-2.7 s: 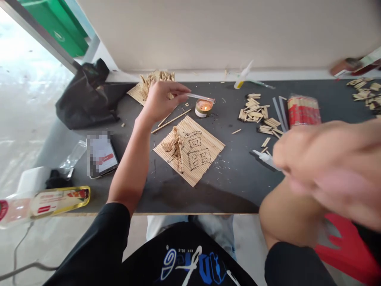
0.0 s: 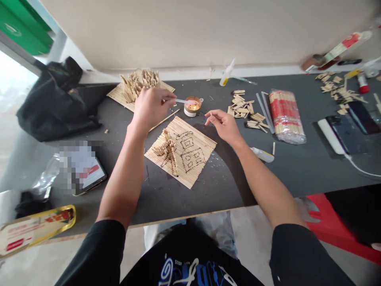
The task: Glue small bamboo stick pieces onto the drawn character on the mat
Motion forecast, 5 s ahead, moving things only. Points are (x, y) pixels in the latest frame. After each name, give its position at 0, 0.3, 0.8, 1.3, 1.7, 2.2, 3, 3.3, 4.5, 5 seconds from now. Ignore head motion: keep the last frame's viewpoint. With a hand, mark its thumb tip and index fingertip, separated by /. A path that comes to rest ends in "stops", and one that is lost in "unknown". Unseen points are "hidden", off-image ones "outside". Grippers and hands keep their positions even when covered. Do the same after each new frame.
translucent hot glue stick: (180, 101) (178, 102) (180, 102) (170, 106) (171, 106) (175, 108) (172, 105) (174, 108) (169, 112) (162, 99)
short bamboo stick piece: (211, 116) (213, 112) (208, 100) (206, 102) (207, 100) (205, 101) (206, 103) (207, 104) (210, 102) (210, 102)
left hand: (174, 102)/(177, 100) (174, 103)/(175, 101) (176, 104)/(177, 104) (159, 109)/(164, 114) (161, 111)/(163, 110) (168, 111)/(169, 111) (160, 108)/(162, 115) (163, 109)/(164, 117) (163, 110)/(161, 112) (154, 101)/(153, 103)
right hand: (209, 116)/(206, 117) (214, 106)/(212, 109) (214, 96)/(207, 98) (211, 98)/(206, 99) (213, 96)/(208, 99) (213, 94)/(207, 98) (215, 90)/(208, 100) (215, 91)/(208, 102) (218, 96)/(211, 100) (219, 95)/(211, 99)

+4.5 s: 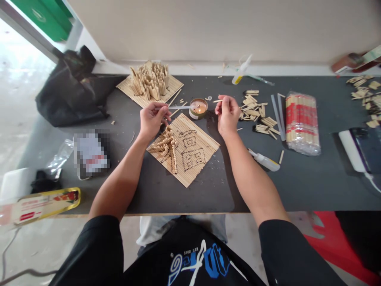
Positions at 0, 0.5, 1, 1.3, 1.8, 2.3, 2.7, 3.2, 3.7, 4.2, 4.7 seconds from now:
translucent hot glue stick: (174, 108) (168, 95) (180, 101) (180, 102) stops
short bamboo stick piece: (218, 101) (218, 101) (217, 100) (216, 101) (217, 100) (211, 105) (212, 105) (212, 103) (211, 104) stops
left hand: (169, 106)/(167, 107) (160, 96)/(159, 98) (169, 100)/(168, 104) (171, 102)/(169, 101) (170, 101)/(172, 101) (172, 102)/(174, 102) (170, 99)/(172, 100) (170, 98)/(172, 101) stops
right hand: (227, 96)/(219, 99) (228, 95)/(220, 98) (226, 96)/(219, 96) (224, 96)/(219, 95) (226, 96)/(222, 96) (217, 101)/(218, 102) (219, 101)/(221, 104) (221, 100)/(220, 104) (220, 100)/(219, 104) (218, 101)/(216, 105) (217, 102)/(216, 105)

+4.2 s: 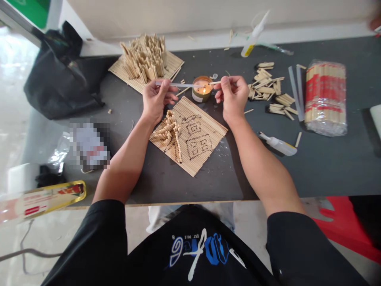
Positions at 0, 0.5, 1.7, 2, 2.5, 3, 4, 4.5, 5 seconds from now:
right hand: (225, 76)/(222, 83) (224, 77)/(222, 83) (225, 74)/(222, 84) (223, 77)/(220, 84) (223, 77)/(221, 82) (224, 77)/(222, 82) (222, 75)/(221, 87) (217, 75)/(220, 87) (214, 79)/(218, 88)

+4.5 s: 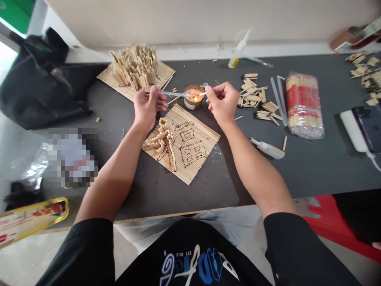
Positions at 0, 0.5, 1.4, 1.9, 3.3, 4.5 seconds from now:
short bamboo stick piece: (204, 94) (202, 96) (207, 87) (170, 150) (154, 159) (155, 159)
left hand: (155, 83)/(159, 92) (156, 84)/(158, 92) (146, 84)/(155, 90) (147, 83)/(158, 88) (156, 79)/(159, 89) (151, 78)/(160, 91)
right hand: (208, 85)/(211, 95) (205, 87)/(209, 96) (214, 81)/(214, 85) (172, 147)/(180, 137) (152, 152)/(152, 158) (152, 151)/(159, 158)

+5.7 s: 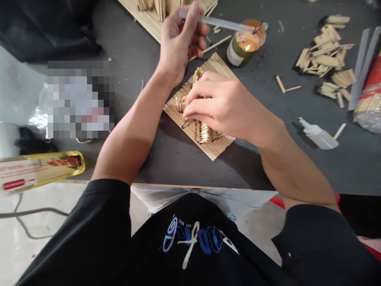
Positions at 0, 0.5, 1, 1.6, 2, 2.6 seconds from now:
left hand: outside/(202, 17) outside/(202, 18) outside/(202, 16) outside/(202, 16) outside/(202, 16) (193, 2)/(200, 17)
right hand: (190, 108)/(188, 120) (191, 108)/(186, 119) (191, 109)/(187, 118) (190, 111)/(189, 119) (192, 111)/(186, 114) (196, 105)/(191, 111)

